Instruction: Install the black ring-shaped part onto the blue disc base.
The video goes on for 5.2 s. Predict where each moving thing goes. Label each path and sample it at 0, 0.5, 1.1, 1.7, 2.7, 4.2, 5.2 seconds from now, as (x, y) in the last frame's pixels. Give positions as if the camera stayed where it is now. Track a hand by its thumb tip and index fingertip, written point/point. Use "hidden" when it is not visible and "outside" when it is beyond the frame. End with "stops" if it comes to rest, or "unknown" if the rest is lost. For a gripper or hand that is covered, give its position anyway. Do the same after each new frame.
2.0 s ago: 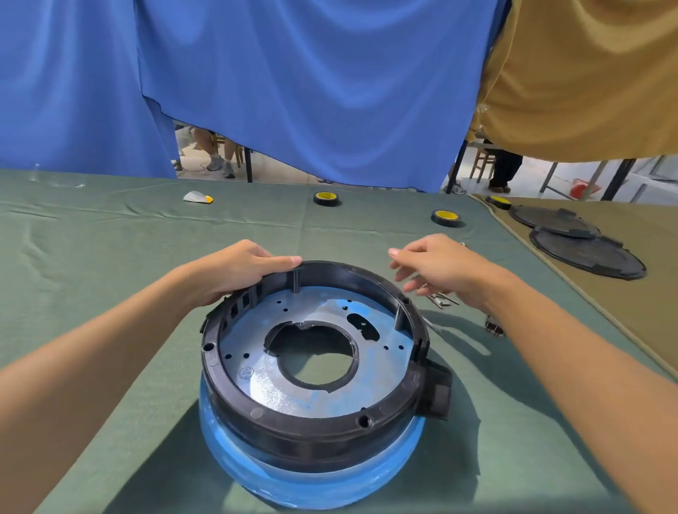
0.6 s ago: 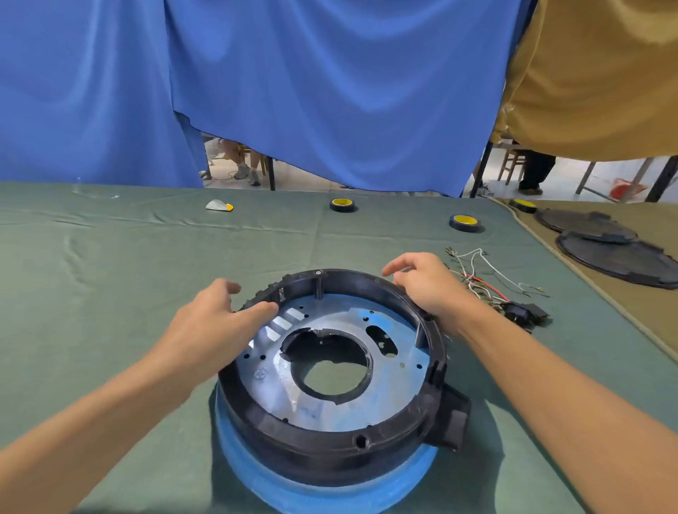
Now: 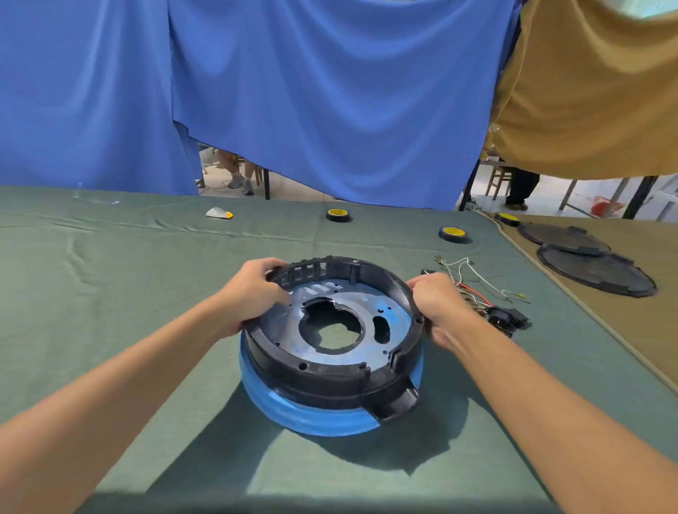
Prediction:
black plastic ring: (334, 330) (335, 326) (330, 328) (321, 324) (318, 304) (311, 295) (337, 276)
blue disc base: (333, 337) (334, 337) (329, 334) (321, 331) (317, 312) (309, 303) (335, 318)
left hand: (286, 307)/(296, 278) (288, 302)/(276, 301) (275, 289)/(269, 308) (283, 287)/(242, 282) (252, 272)/(220, 262) (341, 352)/(359, 304) (352, 335)/(373, 262)
right hand: (419, 304)/(397, 305) (420, 307)/(399, 302) (417, 308)/(397, 305) (418, 301)/(399, 292) (412, 325)/(399, 317) (403, 336)/(400, 315) (415, 331)/(420, 313)

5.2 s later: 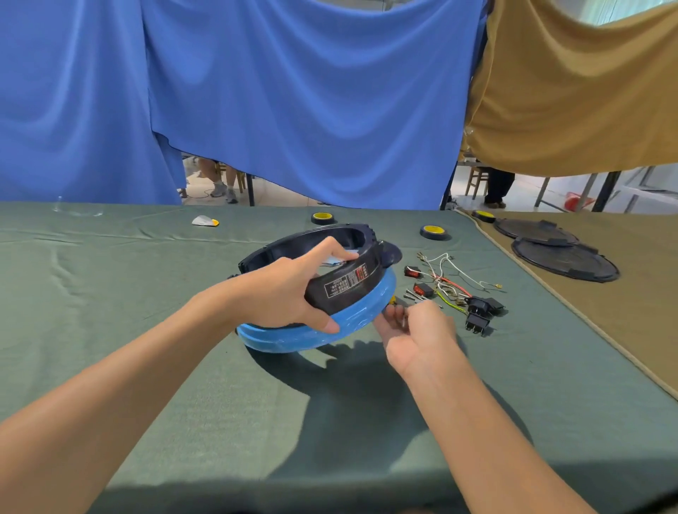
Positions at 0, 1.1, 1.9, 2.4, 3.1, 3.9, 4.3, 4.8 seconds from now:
black plastic ring: (323, 273) (275, 304) (284, 369) (287, 372) (288, 371) (294, 373) (295, 373) (303, 370)
blue disc base: (323, 313) (311, 284) (300, 305) (297, 306) (294, 308) (297, 312) (299, 308) (300, 302)
left hand: (340, 328)/(356, 258) (267, 245)/(259, 230) (228, 289)/(245, 310) (215, 289)/(245, 313) (214, 288)/(242, 312) (215, 301)/(239, 311) (211, 302)/(240, 314) (215, 276)/(233, 322)
right hand: (398, 322)/(402, 304) (278, 203)/(261, 196) (236, 276)/(223, 280) (221, 268)/(223, 272) (215, 289)/(214, 289) (216, 292)/(220, 293) (224, 288)/(229, 297) (332, 242)/(339, 258)

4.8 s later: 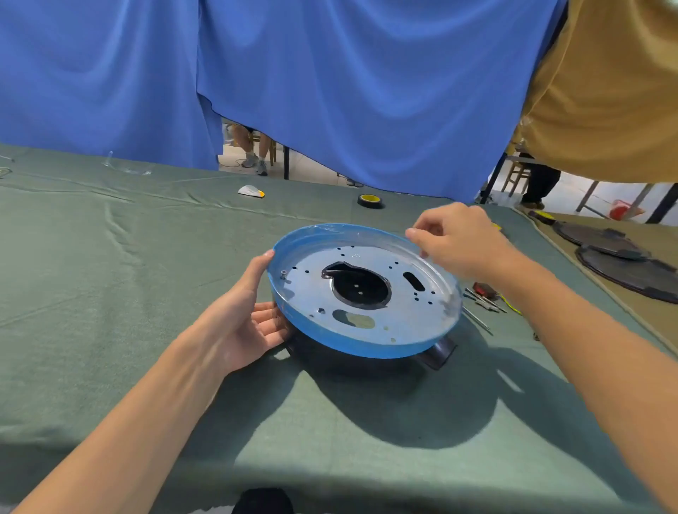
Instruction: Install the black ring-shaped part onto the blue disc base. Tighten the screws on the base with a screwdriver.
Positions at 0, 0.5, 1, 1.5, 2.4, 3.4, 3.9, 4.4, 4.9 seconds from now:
black plastic ring: (362, 360) (356, 358) (369, 358) (399, 356) (393, 355) stops
blue disc base: (364, 289) (361, 287) (373, 288) (403, 287) stops
yellow-handled screwdriver: hidden hidden (458, 255) (393, 229) (347, 214) (348, 219) stops
left hand: (283, 252)/(290, 301) (286, 255)/(290, 299) (297, 256)/(295, 306) (331, 251)/(328, 297) stops
right hand: (409, 229)/(413, 247) (450, 284)/(449, 283) (463, 256)/(463, 243) (399, 207)/(394, 175) (350, 193)/(348, 158) (342, 193)/(346, 193) (339, 200)/(363, 204) (339, 191)/(356, 200) (332, 183)/(364, 197)

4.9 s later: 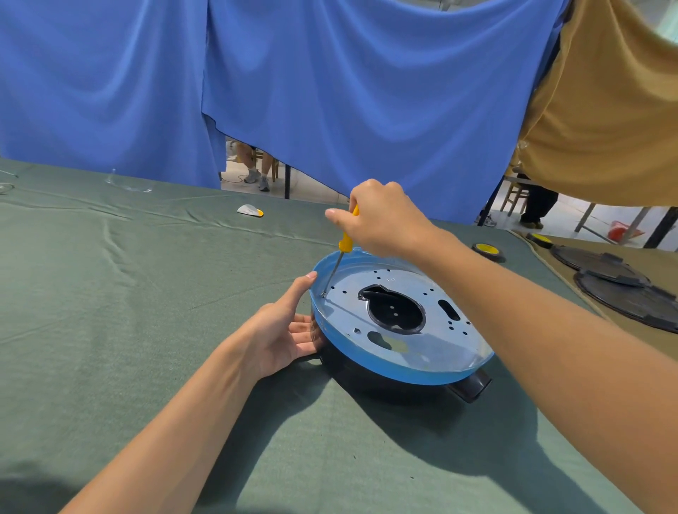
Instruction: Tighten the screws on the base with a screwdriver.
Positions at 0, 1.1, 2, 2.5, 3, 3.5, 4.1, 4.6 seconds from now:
yellow-handled screwdriver: (344, 246) (338, 241) (345, 244) (341, 239) (347, 243) (379, 212) (327, 269) (327, 265)
right hand: (327, 209)/(358, 223) (324, 213)/(334, 218) (333, 217)/(348, 224) (330, 204)/(350, 225) (344, 213)/(355, 231) (366, 177)/(369, 190) (316, 289)/(323, 286) (315, 290)/(319, 283)

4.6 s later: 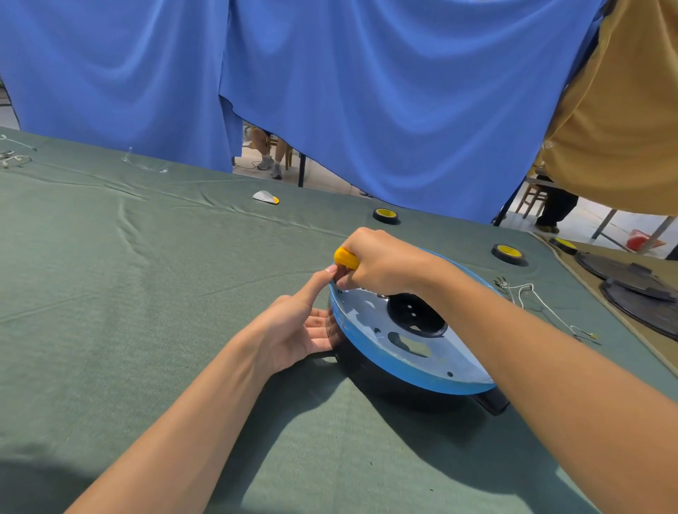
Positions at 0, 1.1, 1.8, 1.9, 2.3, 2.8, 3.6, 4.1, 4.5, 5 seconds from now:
black plastic ring: (400, 390) (400, 390) (401, 389) (400, 387) (411, 356) (410, 357) (409, 356) (401, 375) (400, 387) (404, 390)
blue disc base: (418, 319) (418, 319) (420, 318) (424, 315) (431, 302) (423, 296) (422, 279) (419, 314) (414, 320) (422, 319)
yellow-handled screwdriver: (347, 259) (344, 256) (354, 255) (342, 275) (368, 250) (369, 258) (357, 274) (335, 268) (362, 256) (354, 262)
left hand: (345, 273)/(347, 310) (345, 272)/(343, 311) (330, 276)/(341, 309) (333, 290)/(342, 306) (333, 296)/(345, 306) (333, 296)/(344, 307) (334, 295)/(344, 307) (335, 300)/(343, 311) (334, 294)/(345, 310) (332, 273)/(344, 313)
right hand: (333, 284)/(338, 277) (334, 288)/(339, 279) (303, 263)/(364, 277) (312, 302)/(357, 297) (343, 275)/(357, 277) (348, 277)/(361, 288) (347, 287)/(376, 289) (333, 280)/(358, 286) (332, 261)/(368, 290) (336, 282)/(334, 280)

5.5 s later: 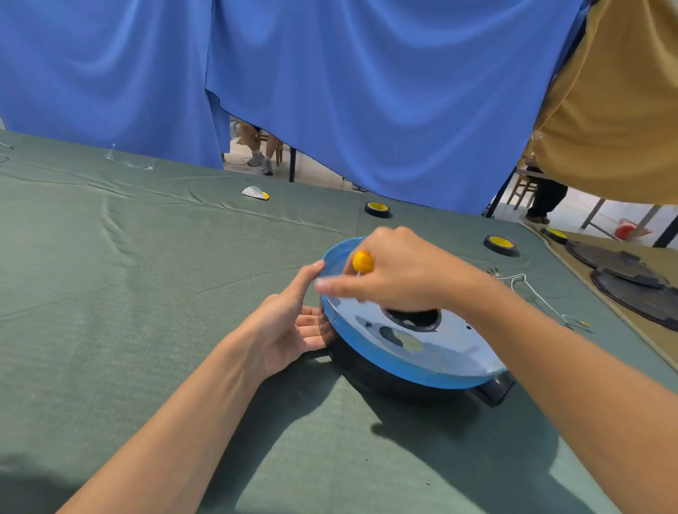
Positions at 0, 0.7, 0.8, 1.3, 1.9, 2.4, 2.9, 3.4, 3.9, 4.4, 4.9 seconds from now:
black plastic ring: (398, 386) (396, 384) (395, 384) (397, 385) (404, 396) (408, 409) stops
blue disc base: (413, 314) (415, 311) (414, 312) (414, 311) (420, 318) (419, 327) stops
yellow-handled screwdriver: (362, 262) (382, 218) (367, 220) (352, 227) (345, 232) (343, 248) (343, 253) (344, 255) (342, 253) (337, 255) (343, 257)
left hand: (332, 264)/(339, 306) (329, 268)/(330, 313) (330, 268)/(331, 312) (332, 268)/(334, 309) (328, 279)/(322, 323) (321, 293)/(316, 326) (311, 277)/(337, 301) (345, 310)/(339, 260) (359, 339)/(336, 258) stops
right hand: (312, 279)/(358, 293) (358, 174)/(395, 218) (362, 185)/(385, 211) (348, 198)/(363, 212) (326, 210)/(347, 216) (320, 223)/(349, 230) (333, 226)/(334, 224) (326, 230)/(337, 232) (319, 225)/(350, 219) (339, 240)/(332, 252) (314, 232)/(356, 230)

